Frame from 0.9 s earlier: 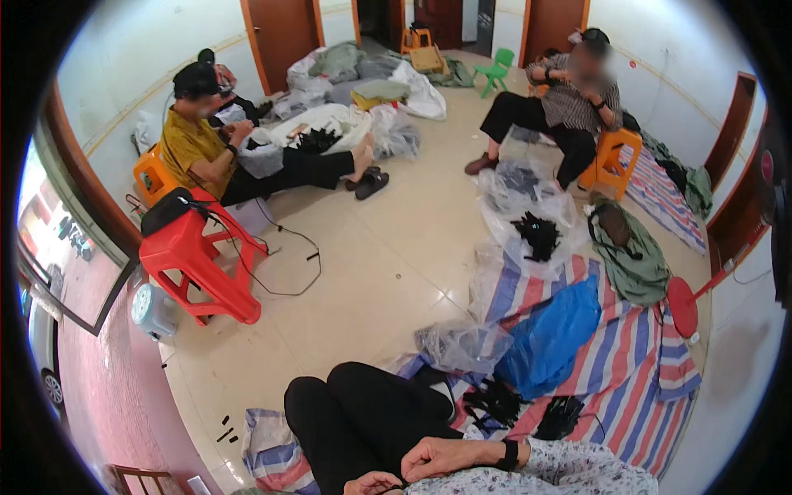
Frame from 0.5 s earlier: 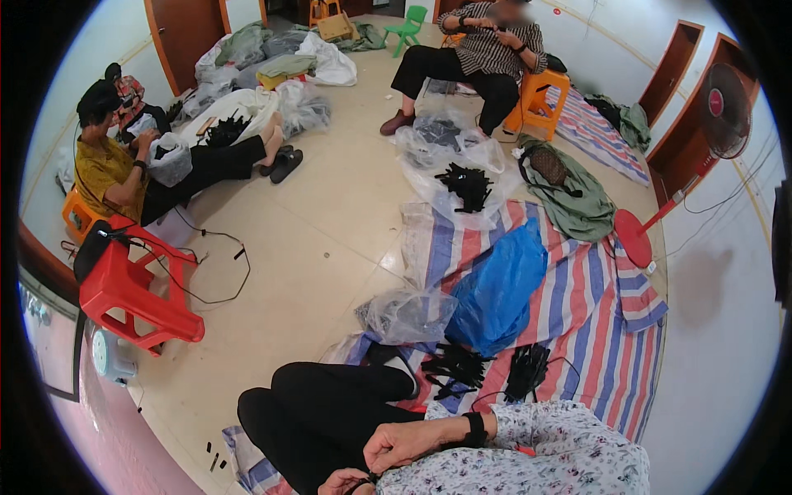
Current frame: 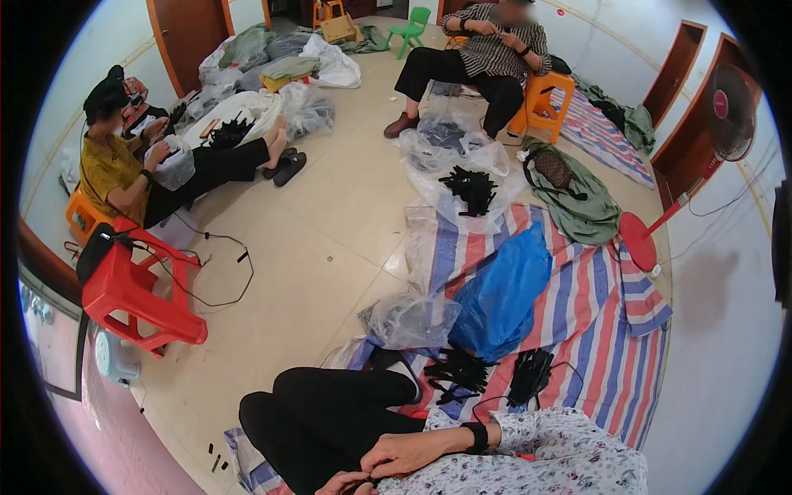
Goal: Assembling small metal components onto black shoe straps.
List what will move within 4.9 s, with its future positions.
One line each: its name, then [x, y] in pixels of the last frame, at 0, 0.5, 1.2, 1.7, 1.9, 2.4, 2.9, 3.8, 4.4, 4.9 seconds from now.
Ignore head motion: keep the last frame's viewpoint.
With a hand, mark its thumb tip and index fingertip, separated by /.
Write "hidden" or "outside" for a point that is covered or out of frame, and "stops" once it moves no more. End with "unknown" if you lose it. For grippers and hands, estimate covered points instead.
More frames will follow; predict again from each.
black shoe strap with metal buckle: [369, 480] [364, 475] [360, 481] [369, 478] [368, 482] [373, 480] [355, 464] [335, 427] [338, 432] [344, 424]
left hand: [369, 483]/[365, 474] [367, 480]/[360, 467] [360, 483]/[360, 471] [367, 477]/[367, 462] [367, 479]/[371, 466] [361, 480]/[364, 473] [352, 470]/[356, 461] [341, 440]/[333, 430] [348, 446]/[351, 438] [350, 430]/[351, 421]
right hand: [373, 476]/[379, 478] [374, 475]/[379, 474] [377, 480]/[390, 484] [384, 482]/[393, 485] [384, 480]/[396, 485] [387, 475]/[398, 480] [373, 462]/[381, 472] [349, 431]/[356, 439] [350, 433]/[355, 444] [359, 429]/[365, 435]

